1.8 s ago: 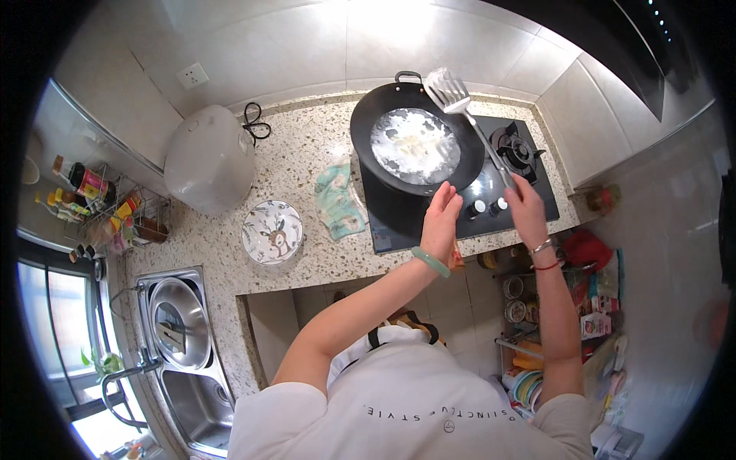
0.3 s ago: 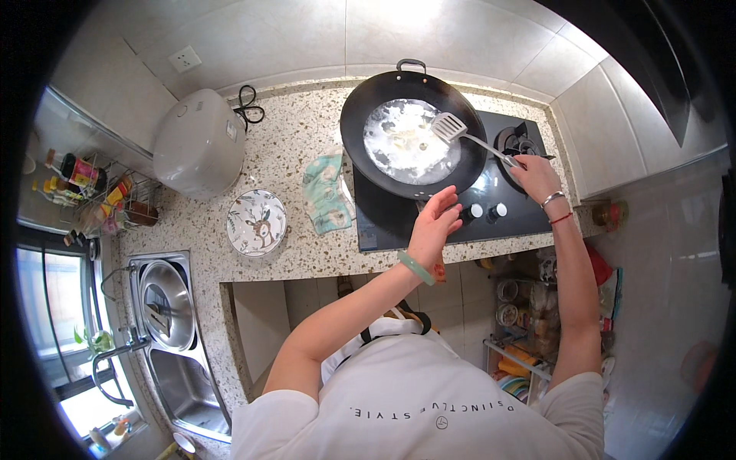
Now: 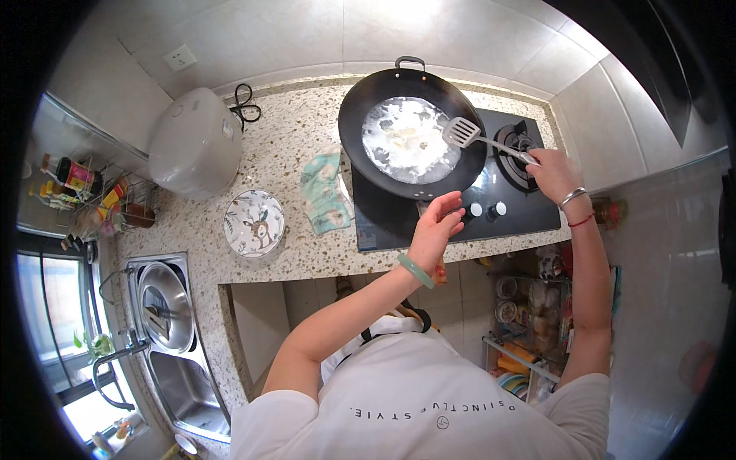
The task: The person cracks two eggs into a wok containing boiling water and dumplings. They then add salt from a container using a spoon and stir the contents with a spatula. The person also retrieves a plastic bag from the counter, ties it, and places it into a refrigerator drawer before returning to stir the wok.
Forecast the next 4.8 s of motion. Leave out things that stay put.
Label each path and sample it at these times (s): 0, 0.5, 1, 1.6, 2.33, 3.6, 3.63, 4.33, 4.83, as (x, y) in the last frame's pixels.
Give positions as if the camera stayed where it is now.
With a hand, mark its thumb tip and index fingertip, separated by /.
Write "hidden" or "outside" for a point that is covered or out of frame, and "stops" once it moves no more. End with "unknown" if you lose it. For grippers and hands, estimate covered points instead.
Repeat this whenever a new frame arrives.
slotted metal spatula: (489, 141) (488, 165) (464, 170) (451, 171) (499, 153) (449, 175) (449, 175) (427, 159) (421, 139)
left hand: (460, 212)/(459, 194) (466, 216)/(467, 201) (463, 216)/(463, 201) (461, 213)/(461, 197) (462, 215)/(463, 199) (390, 174)/(403, 169) (385, 173)/(400, 168) (339, 163)/(357, 156) (370, 199)/(381, 201)
right hand: (531, 166)/(533, 164) (528, 180)/(530, 177) (501, 189)/(502, 180) (495, 190)/(494, 183) (548, 173)/(546, 164) (505, 197)/(501, 183) (504, 197)/(499, 183) (478, 184)/(478, 178) (467, 166)/(468, 165)

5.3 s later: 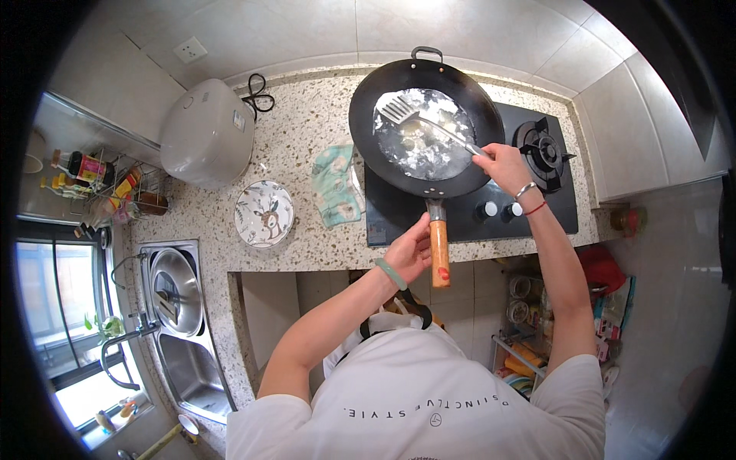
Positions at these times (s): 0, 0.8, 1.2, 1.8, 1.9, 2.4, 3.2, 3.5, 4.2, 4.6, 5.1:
slotted metal spatula: (438, 128) (491, 133) (494, 138) (470, 124) (467, 122) (442, 125) (470, 133) (504, 161) (485, 174) (467, 175) (450, 164)
left hand: (423, 215)/(439, 229) (445, 232)/(454, 240) stops
right hand: (477, 158)/(482, 158) (531, 171)/(536, 170) (534, 171)/(540, 170) (504, 154)/(511, 155) (500, 152)/(507, 152) (484, 156)/(488, 150) (522, 173)/(523, 164) (550, 197)/(553, 188) (532, 207)/(535, 196) (516, 206)/(517, 196) (498, 193)/(500, 186)

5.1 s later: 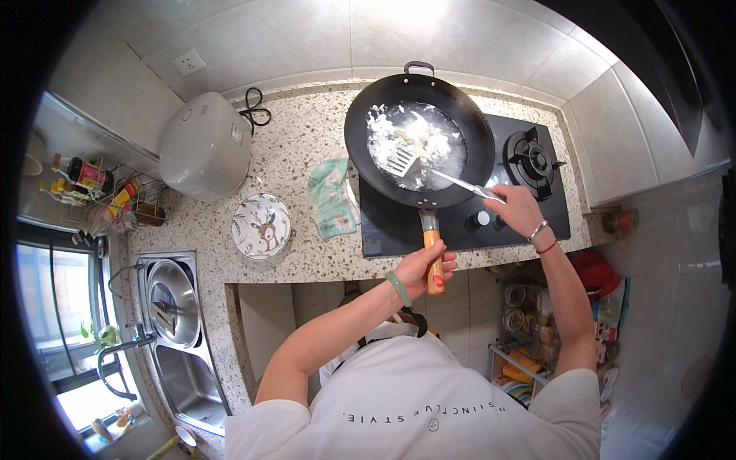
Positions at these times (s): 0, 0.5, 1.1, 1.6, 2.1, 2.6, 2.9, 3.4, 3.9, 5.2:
slotted metal spatula: (442, 175) (429, 156) (426, 138) (425, 133) (466, 130) (452, 127) (449, 128) (440, 137) (423, 137) (464, 187)
left hand: (439, 242)/(446, 249) (439, 242)/(447, 249) (439, 243)/(447, 249) (440, 243)/(447, 249) (441, 243)/(447, 249) (441, 242)/(447, 249) (441, 242)/(447, 249) (441, 243)/(447, 250) (440, 242)/(446, 249) (386, 196)/(401, 190)
right hand: (489, 202)/(491, 195) (476, 183)/(479, 179) (469, 171)/(476, 170) (468, 167)/(474, 167) (505, 163)/(511, 161) (492, 154)/(500, 154) (486, 155)/(493, 153) (480, 164)/(484, 159) (466, 171)/(470, 170) (497, 242)/(495, 238)

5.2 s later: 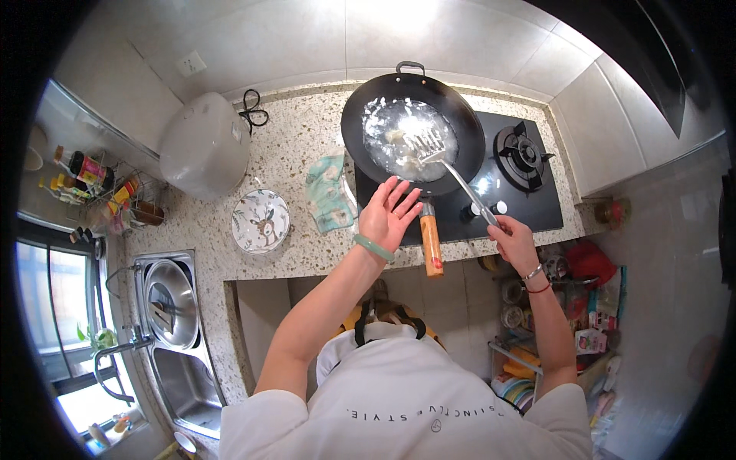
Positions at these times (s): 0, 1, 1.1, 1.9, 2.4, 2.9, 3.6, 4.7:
slotted metal spatula: (457, 176) (408, 155) (369, 165) (192, 384) (199, 377) (185, 380) (276, 252) (495, 158)
left hand: (382, 185)/(397, 180) (374, 221)/(383, 211) (345, 224)/(357, 211) (214, 402)/(211, 389) (215, 402)/(214, 390) (207, 387)/(207, 374) (276, 281)/(291, 265) (434, 230)/(439, 233)
right hand: (491, 227)/(489, 224) (473, 208)/(470, 201) (450, 215)/(446, 206) (216, 374)/(208, 369) (211, 360)/(202, 360) (208, 376)/(211, 372) (358, 319)/(354, 302) (537, 187)/(538, 175)

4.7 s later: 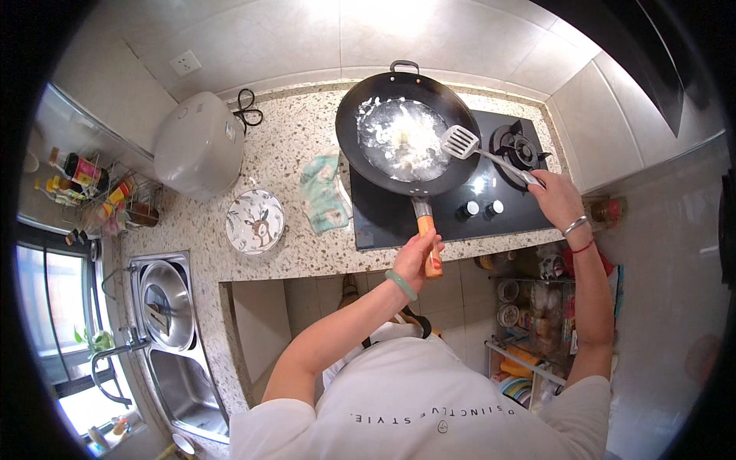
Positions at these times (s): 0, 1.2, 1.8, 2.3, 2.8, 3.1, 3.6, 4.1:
slotted metal spatula: (491, 156) (481, 154) (462, 157) (444, 153) (429, 142) (457, 133) (469, 144) (443, 139)
right hand: (533, 185)/(535, 174) (525, 179)/(526, 168) (505, 180)/(505, 173) (492, 177)/(490, 171) (476, 166)/(474, 156) (500, 161)/(500, 149) (512, 175)/(513, 166) (486, 165)/(486, 156)

